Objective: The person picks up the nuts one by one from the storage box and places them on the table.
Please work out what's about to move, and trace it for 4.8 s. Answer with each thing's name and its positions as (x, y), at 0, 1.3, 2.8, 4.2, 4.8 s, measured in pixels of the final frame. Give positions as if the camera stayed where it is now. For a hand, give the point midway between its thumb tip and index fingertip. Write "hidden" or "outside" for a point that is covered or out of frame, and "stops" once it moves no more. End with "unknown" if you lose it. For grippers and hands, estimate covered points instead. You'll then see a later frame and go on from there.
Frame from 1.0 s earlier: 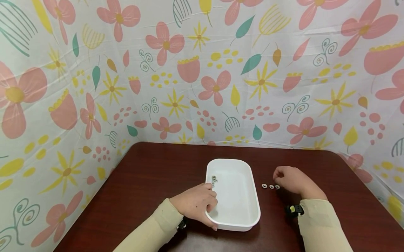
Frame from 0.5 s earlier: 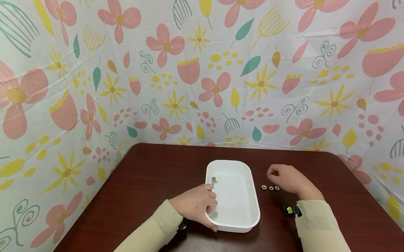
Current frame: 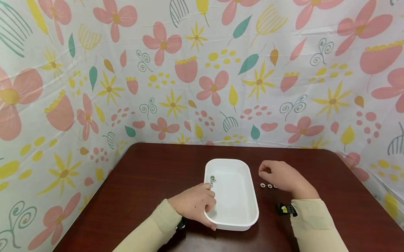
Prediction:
right hand: (266, 175) (232, 177) (219, 187) (224, 190) (223, 191)

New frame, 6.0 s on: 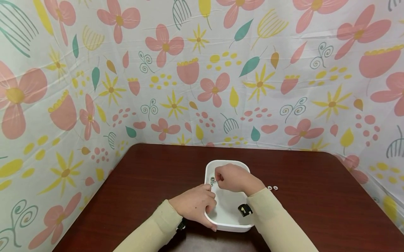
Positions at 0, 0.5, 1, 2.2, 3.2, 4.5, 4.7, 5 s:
small silver hex nut: (217, 180) (229, 175) (250, 177) (276, 183) (278, 187) (275, 188) stops
right hand: (228, 182) (237, 177) (257, 178) (284, 183) (286, 187) (282, 187) (282, 185) (280, 181)

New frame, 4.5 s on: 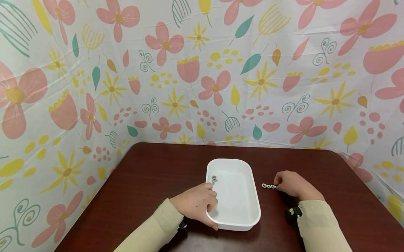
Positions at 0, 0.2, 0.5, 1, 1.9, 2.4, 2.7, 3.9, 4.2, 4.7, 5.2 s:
right hand: (284, 186) (284, 184) (282, 180) (264, 179) (233, 175) (222, 180) (222, 182) (226, 185) (226, 185) (226, 185) (225, 178)

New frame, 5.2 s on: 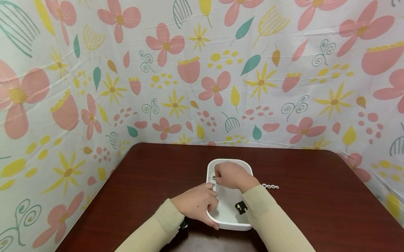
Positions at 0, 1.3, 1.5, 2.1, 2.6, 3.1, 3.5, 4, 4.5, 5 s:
small silver hex nut: (217, 179) (254, 173) (258, 178) (270, 182) (280, 187) stops
right hand: (226, 178) (262, 174) (266, 179) (278, 183) (288, 185) (287, 185) (286, 183) (280, 175) (260, 173) (242, 174)

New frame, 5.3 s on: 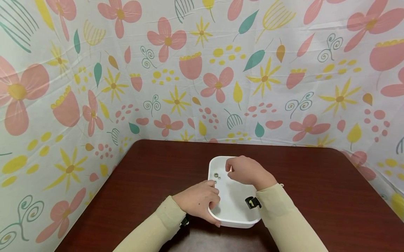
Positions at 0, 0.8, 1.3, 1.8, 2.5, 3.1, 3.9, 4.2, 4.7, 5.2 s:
small silver hex nut: (219, 178) (219, 178) (219, 177) (221, 178) (223, 175) (223, 175) (234, 168) (247, 169) (264, 173) (278, 175)
right hand: (236, 173) (228, 179) (228, 181) (230, 182) (231, 176) (233, 180) (242, 168) (254, 169) (272, 174) (285, 176)

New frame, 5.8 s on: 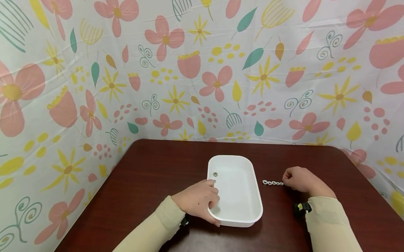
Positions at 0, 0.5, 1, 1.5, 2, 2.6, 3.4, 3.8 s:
right hand: (292, 182) (292, 182) (292, 182) (289, 177) (278, 172) (245, 176) (222, 180) (221, 181)

